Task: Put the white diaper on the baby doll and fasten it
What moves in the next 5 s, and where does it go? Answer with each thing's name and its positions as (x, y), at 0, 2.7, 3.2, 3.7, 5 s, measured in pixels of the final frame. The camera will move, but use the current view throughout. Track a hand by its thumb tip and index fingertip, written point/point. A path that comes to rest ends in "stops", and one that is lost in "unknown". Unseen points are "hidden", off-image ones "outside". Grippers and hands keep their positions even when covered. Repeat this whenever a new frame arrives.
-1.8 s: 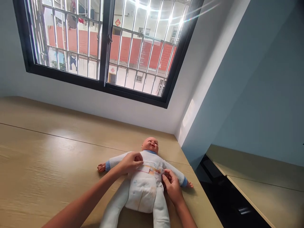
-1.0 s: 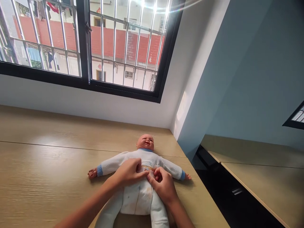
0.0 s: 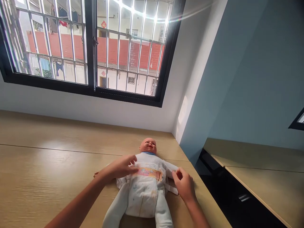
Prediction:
white diaper: (144, 190) hidden outside outside outside

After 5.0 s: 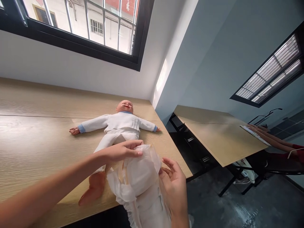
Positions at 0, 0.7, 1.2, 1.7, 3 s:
white diaper: (141, 187) (137, 210) (133, 214) (128, 225) (135, 227)
right hand: (160, 166)/(164, 160) (154, 183)/(156, 162) (157, 185)/(160, 184) (170, 200)/(176, 198) (161, 216)/(158, 207)

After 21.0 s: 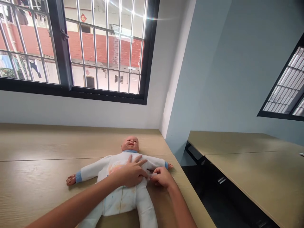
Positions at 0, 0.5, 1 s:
left hand: (141, 178)/(148, 180) (139, 183)/(142, 180) (140, 182)/(144, 171)
right hand: (150, 178)/(155, 177) (149, 178)/(155, 177) (139, 175)/(143, 176)

